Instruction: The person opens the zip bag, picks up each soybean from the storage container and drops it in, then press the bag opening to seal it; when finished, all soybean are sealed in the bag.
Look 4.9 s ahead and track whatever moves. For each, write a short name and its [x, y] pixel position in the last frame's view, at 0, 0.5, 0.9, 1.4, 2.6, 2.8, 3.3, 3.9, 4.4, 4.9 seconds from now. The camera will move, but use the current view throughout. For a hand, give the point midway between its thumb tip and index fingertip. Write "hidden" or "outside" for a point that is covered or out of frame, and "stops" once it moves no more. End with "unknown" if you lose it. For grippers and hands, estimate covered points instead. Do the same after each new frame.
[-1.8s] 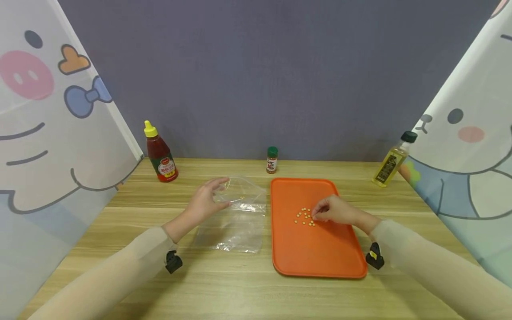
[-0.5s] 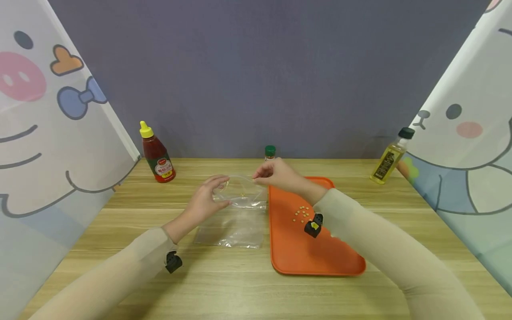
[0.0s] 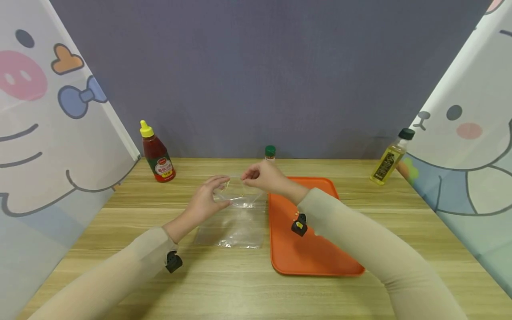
yellow soybean: [242, 181] [242, 187] [242, 191] [242, 197] stops
yellow soybean: [307, 209] [307, 209] [307, 209] [307, 209] [307, 209] [307, 209] [308, 210] [304, 188] [286, 174] [262, 168]
right hand: [241, 183] [253, 176] [279, 177] [303, 191] [310, 211] [309, 211] [309, 211] [306, 190] [286, 175] [261, 171]

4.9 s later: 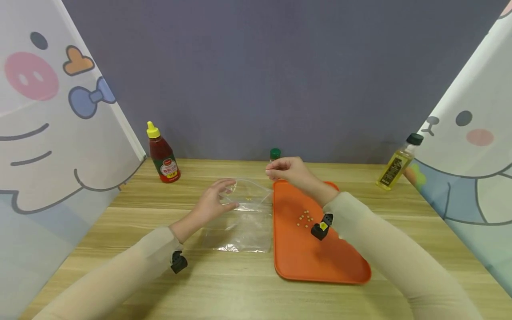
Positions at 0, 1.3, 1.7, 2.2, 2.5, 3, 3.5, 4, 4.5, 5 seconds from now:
yellow soybean: [266, 171] [250, 201] stops
yellow soybean: [308, 211] [308, 211] [308, 211] [308, 211] [308, 211] [307, 211] [306, 211] [309, 208] [297, 181] [262, 179]
right hand: [266, 173] [287, 180] [306, 188] [312, 200] [311, 209] [310, 215] [309, 216] [311, 210] [298, 184] [262, 183]

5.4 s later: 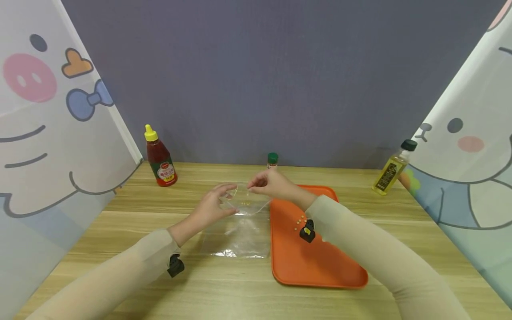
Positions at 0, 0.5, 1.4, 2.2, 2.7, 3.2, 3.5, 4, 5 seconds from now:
yellow soybean: [302, 216] [302, 216] [302, 216] [302, 216] [302, 216] [302, 215] [303, 215] [304, 210] [277, 184]
right hand: [247, 192] [260, 186] [294, 194] [310, 214] [305, 219] [304, 220] [304, 220] [306, 213] [276, 187]

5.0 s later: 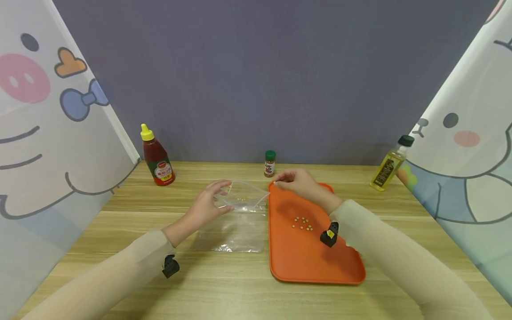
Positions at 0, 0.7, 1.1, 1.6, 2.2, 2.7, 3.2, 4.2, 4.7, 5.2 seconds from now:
yellow soybean: [274, 182] [248, 181] hidden hidden hidden hidden hidden hidden hidden hidden
right hand: [273, 185] [246, 185] [259, 186] [284, 196] [309, 213] [311, 223] stops

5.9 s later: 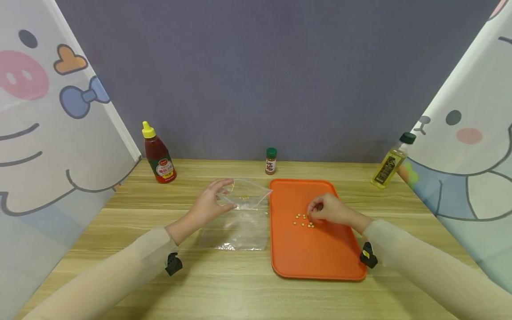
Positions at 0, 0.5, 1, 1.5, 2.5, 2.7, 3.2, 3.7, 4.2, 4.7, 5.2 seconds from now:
yellow soybean: [308, 214] [293, 187] [261, 180] [249, 183] hidden hidden hidden hidden hidden hidden hidden
yellow soybean: hidden [313, 226] [313, 226] [313, 226] [313, 226] [313, 226] [313, 226] [313, 227] [314, 226] [315, 218] [304, 198]
right hand: [310, 218] [294, 191] [261, 183] [249, 185] [291, 200] [302, 207] [318, 225] [316, 231] [315, 231] [317, 223] [305, 202]

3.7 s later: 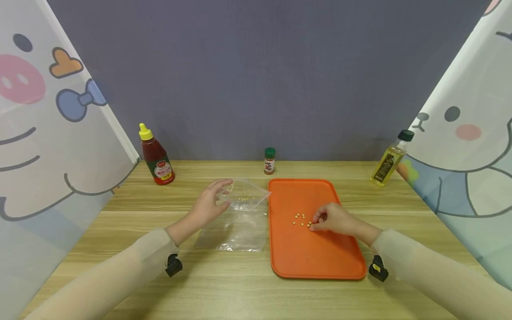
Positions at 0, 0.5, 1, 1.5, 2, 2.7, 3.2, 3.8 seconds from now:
yellow soybean: [311, 227] [312, 225] [313, 217] [302, 197] [275, 188] [250, 180] hidden hidden
right hand: [315, 231] [314, 230] [316, 222] [303, 201] [275, 192] [250, 184] [277, 186] [303, 200]

